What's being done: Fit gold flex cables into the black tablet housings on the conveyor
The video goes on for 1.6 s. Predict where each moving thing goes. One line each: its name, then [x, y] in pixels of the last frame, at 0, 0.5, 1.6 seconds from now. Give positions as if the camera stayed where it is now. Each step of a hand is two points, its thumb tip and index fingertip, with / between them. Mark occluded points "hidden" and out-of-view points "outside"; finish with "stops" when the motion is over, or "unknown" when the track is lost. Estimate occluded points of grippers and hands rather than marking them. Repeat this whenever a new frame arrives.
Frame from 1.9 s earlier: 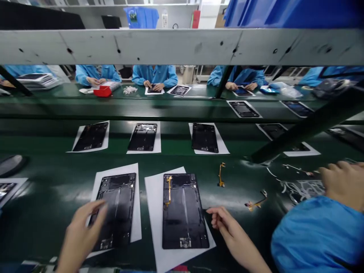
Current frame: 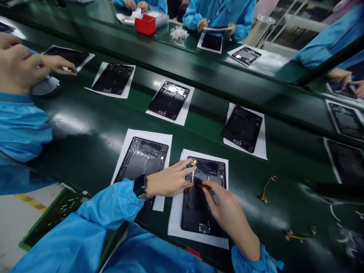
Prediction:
left hand: [187, 185]/[193, 186] [181, 178]/[195, 179] [183, 186]/[195, 175]
right hand: [206, 190]/[201, 185] [199, 193]/[194, 190] [187, 194]/[185, 194]

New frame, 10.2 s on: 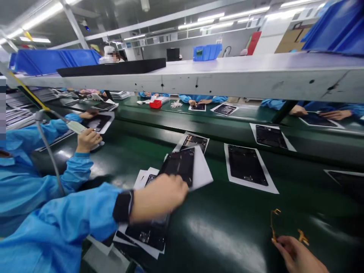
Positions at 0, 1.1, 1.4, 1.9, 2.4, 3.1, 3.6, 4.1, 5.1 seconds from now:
black tablet housing on white sheet: [177, 170] [202, 228] [206, 234] [218, 242] stops
gold flex cable: hidden [262, 231] [295, 263] [264, 249] [242, 236] [231, 233] [223, 217] [213, 205] [214, 204]
left hand: [178, 193]/[180, 193] [202, 189]/[201, 188] [211, 192]/[209, 193] outside/[263, 252] [243, 245]/[241, 253] [233, 243]/[230, 254] [211, 223]/[216, 219] [205, 215]/[208, 214] [208, 212]/[208, 213]

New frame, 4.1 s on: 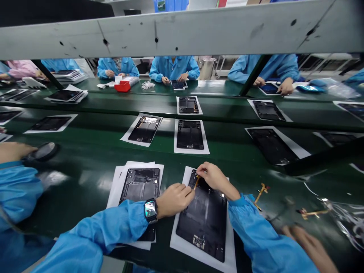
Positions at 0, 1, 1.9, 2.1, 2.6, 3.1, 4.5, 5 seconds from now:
left hand: [190, 195]/[193, 193] [192, 192]/[192, 192] [191, 194]/[192, 193] [192, 196]/[195, 193] [193, 199]/[195, 196] [193, 199]/[194, 197] [179, 218]/[186, 206] [178, 217]/[186, 207]
right hand: [199, 172]/[198, 174] [199, 174]/[198, 176] [197, 175]/[200, 172] [197, 174]/[200, 172] [200, 174]/[204, 172] [199, 174]/[204, 172] [195, 200]/[190, 202] [194, 200]/[191, 198]

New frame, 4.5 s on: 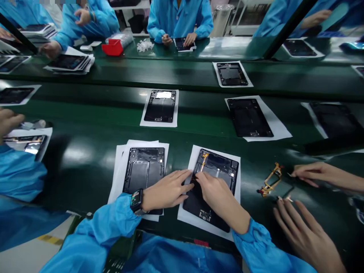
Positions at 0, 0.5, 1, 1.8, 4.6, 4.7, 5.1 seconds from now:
black tablet housing on white sheet: [160, 105] [160, 105] [160, 105] [160, 105] [155, 114] [181, 150] [207, 195]
gold flex cable: [203, 164] [201, 164] [201, 164] [204, 168] hidden [140, 93] [140, 93]
gold flex cable: hidden hidden hidden hidden hidden [317, 216] [291, 213]
left hand: [186, 196]/[194, 186] [185, 195]/[193, 186] [185, 194]/[194, 186] [201, 169]/[203, 163] [155, 144]/[160, 141] [189, 188]/[193, 188] [223, 232]/[222, 220]
right hand: [203, 180]/[197, 181] [203, 180]/[199, 178] [199, 177]/[197, 179] [228, 177]/[224, 175] unknown

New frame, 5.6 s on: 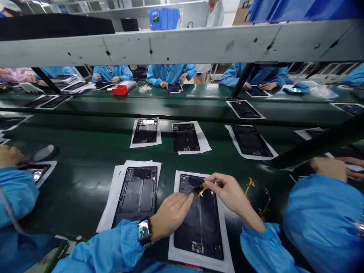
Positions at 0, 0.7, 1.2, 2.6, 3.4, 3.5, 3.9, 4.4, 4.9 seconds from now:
gold flex cable: [201, 191] [185, 186] [185, 188] [186, 187] [185, 189] stops
left hand: [187, 206]/[195, 197] [182, 199]/[186, 196] [183, 200]/[185, 196] [185, 206]/[187, 201] [180, 209]/[186, 206] [179, 205]/[187, 195] [179, 209]/[184, 189] [178, 212]/[184, 189] [178, 213]/[184, 189]
right hand: [205, 181]/[204, 183] [186, 178]/[189, 175] [185, 181]/[191, 173] [188, 178]/[192, 174] [199, 204]/[194, 203] [193, 205]/[188, 205] [189, 206]/[181, 208] [187, 209]/[182, 205] [187, 205]/[183, 207]

